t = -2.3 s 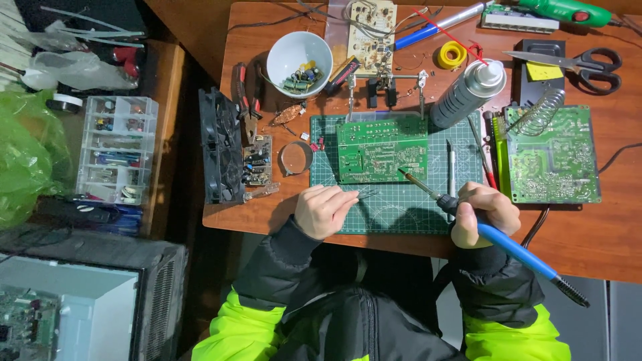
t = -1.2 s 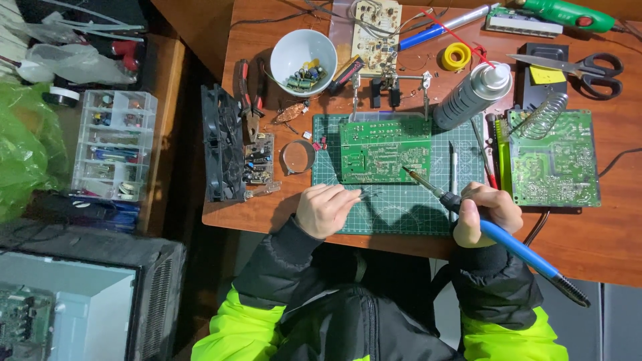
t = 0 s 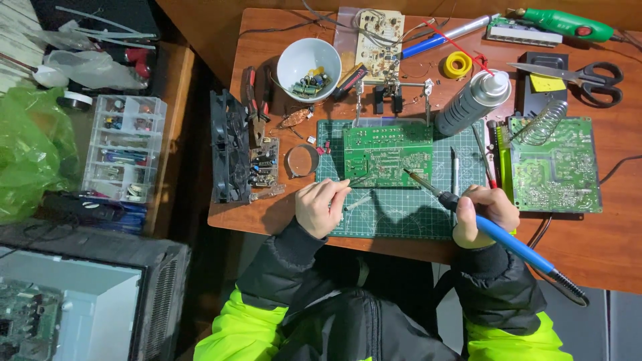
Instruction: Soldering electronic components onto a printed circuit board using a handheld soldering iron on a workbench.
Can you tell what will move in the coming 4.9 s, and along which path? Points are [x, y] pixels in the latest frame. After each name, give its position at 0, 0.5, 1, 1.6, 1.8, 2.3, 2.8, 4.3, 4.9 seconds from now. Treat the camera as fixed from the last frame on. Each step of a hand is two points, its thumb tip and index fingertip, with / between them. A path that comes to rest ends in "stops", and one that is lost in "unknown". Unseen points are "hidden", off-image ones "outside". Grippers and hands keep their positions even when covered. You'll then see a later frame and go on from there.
blue-handled soldering iron: [492, 230] [486, 232] [479, 231] [473, 231] [473, 231] [474, 239] [479, 236] [496, 221] [495, 225]
thin solder wire: [358, 178] [362, 178] [364, 177] [364, 178] [359, 173] [356, 168] [353, 164] [378, 170] [386, 171]
left hand: [348, 187]/[349, 185] [352, 186]/[357, 183] [354, 183]/[359, 182] [352, 182]/[358, 180] [349, 180]/[356, 176] [347, 176]/[351, 172] [343, 173]/[346, 169] [368, 174]/[373, 170] [377, 177]/[380, 174]
right hand: [465, 196]/[465, 206] [464, 199]/[461, 206] [454, 197]/[453, 206] [446, 196]/[444, 210] [446, 195]/[447, 210] [448, 203]/[447, 215] [454, 203]/[453, 214] [475, 187]/[472, 197] [467, 191]/[467, 204]

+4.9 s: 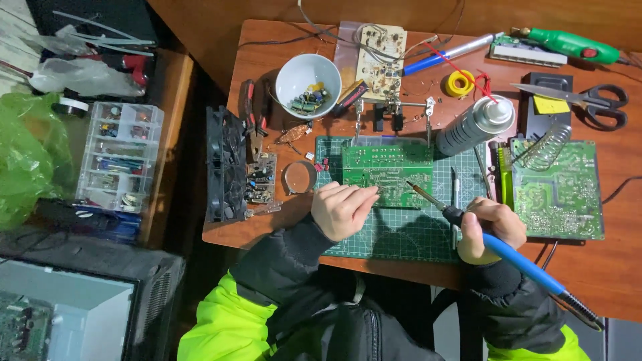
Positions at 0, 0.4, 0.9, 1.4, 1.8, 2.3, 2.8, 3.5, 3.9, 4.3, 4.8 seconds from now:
right hand: [468, 209]/[468, 222] [470, 207]/[468, 220] [462, 211]/[462, 223] [452, 209]/[455, 225] stops

